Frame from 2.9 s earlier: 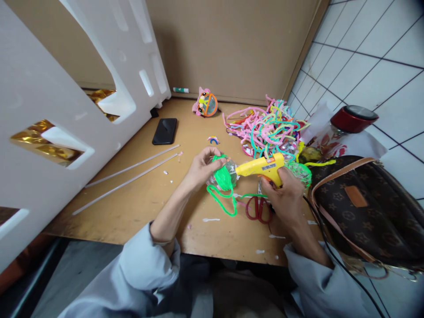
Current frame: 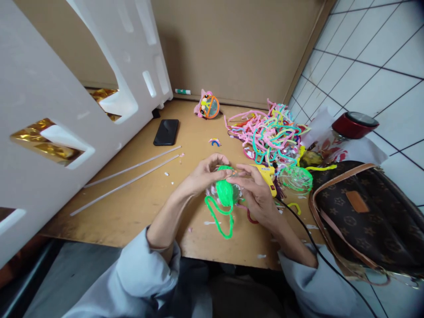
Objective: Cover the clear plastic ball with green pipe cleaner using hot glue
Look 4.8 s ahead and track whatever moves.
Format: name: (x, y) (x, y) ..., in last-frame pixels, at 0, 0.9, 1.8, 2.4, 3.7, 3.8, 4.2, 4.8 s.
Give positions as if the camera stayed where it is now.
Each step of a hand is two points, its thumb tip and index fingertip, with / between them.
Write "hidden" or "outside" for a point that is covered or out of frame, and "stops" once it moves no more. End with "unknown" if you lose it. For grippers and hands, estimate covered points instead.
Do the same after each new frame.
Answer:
left hand: (234, 175)/(228, 166) (228, 184)/(231, 167) (227, 183)/(235, 174) (230, 179)/(236, 171) (232, 179)/(232, 171) (232, 179)/(233, 171) (232, 176)/(231, 170) (234, 176)/(231, 169)
right hand: (241, 185)/(224, 182) (246, 185)/(231, 181) (235, 197)/(246, 195) (241, 197)/(245, 193) (239, 197)/(231, 194) stops

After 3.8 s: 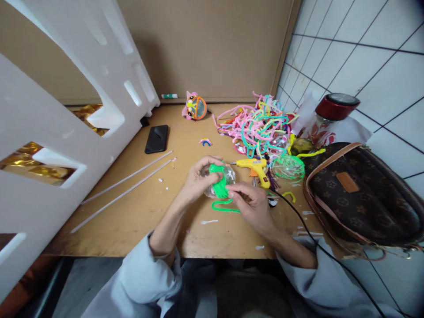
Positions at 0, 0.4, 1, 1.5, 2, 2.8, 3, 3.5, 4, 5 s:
left hand: (221, 176)/(222, 169) (221, 173)/(221, 168) (223, 173)/(220, 166) (220, 170)/(217, 164) (220, 170)/(217, 164) (221, 172)/(219, 165) (220, 170)/(218, 164) (218, 168)/(216, 163) (219, 170)/(217, 163) (220, 164)/(215, 161)
right hand: (231, 193)/(222, 191) (230, 193)/(222, 191) (228, 194)/(223, 189) (225, 198)/(228, 187) (219, 231)/(222, 239) (217, 202)/(222, 207) (214, 223)/(226, 222) (222, 298)/(230, 300) (206, 291)/(213, 293) (249, 170)/(258, 159)

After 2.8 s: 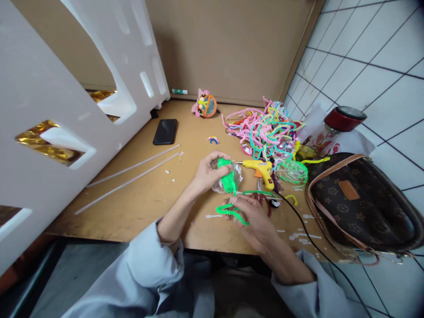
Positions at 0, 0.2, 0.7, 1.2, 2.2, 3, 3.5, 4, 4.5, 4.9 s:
yellow hot glue gun: (261, 167) (261, 167) (261, 167) (261, 167) (256, 166) (268, 157) (263, 162) (262, 163) (266, 159) (268, 163)
left hand: (231, 169)/(229, 163) (230, 167)/(228, 162) (228, 165)/(226, 160) (229, 167)/(227, 161) (231, 161)/(225, 159) (226, 161)/(224, 157) stops
right hand: (228, 196)/(230, 202) (225, 214)/(234, 216) (227, 287)/(232, 292) (208, 282)/(214, 284) (254, 171)/(263, 162) (264, 167)/(292, 132) (263, 171)/(282, 134) (261, 171)/(273, 139) (260, 167)/(266, 164) (263, 172)/(265, 173)

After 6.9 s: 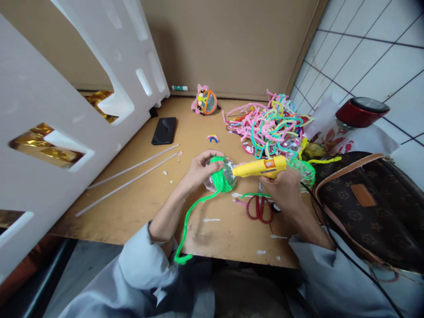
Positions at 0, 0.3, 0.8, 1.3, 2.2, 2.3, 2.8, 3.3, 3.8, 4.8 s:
yellow hot glue gun: (264, 166) (264, 166) (264, 167) (265, 166) (265, 166) (265, 166) (276, 160) (262, 161) (262, 166) (262, 166)
right hand: (266, 175)/(263, 174) (267, 174)/(265, 174) (265, 175)/(267, 179) (266, 175)/(267, 177) (267, 176)/(269, 179) (267, 175)/(268, 178) (264, 169)/(275, 177) (264, 168)/(267, 173) (220, 202)/(209, 190) (240, 193)/(228, 187)

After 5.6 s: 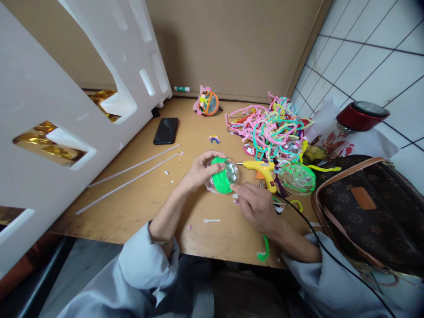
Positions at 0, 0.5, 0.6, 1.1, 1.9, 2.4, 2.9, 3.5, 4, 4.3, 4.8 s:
left hand: (224, 167)/(224, 160) (224, 166)/(224, 160) (224, 166)/(224, 160) (225, 165)/(225, 160) (226, 161)/(229, 163) (229, 175)/(233, 161) (234, 176)/(233, 162) (232, 175)/(231, 161) (233, 174)/(229, 159) (231, 169)/(229, 159) (232, 170)/(228, 158)
right hand: (242, 193)/(228, 188) (240, 193)/(228, 187) (240, 192)/(229, 187) (239, 192)/(229, 186) (241, 189)/(231, 183) (244, 187)/(233, 181) (242, 189)/(231, 181) stops

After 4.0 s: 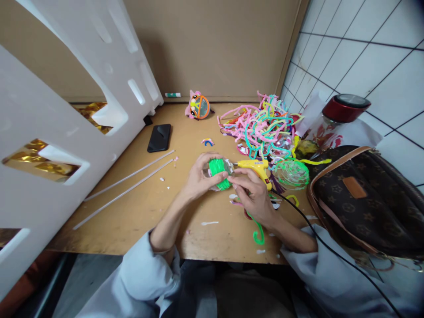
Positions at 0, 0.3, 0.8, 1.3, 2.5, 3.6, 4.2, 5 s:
left hand: (226, 175)/(222, 160) (224, 170)/(222, 160) (225, 171)/(221, 160) (224, 172)/(220, 160) (233, 194)/(227, 162) (235, 195)/(231, 163) (234, 191)/(229, 168) (234, 191)/(229, 171)

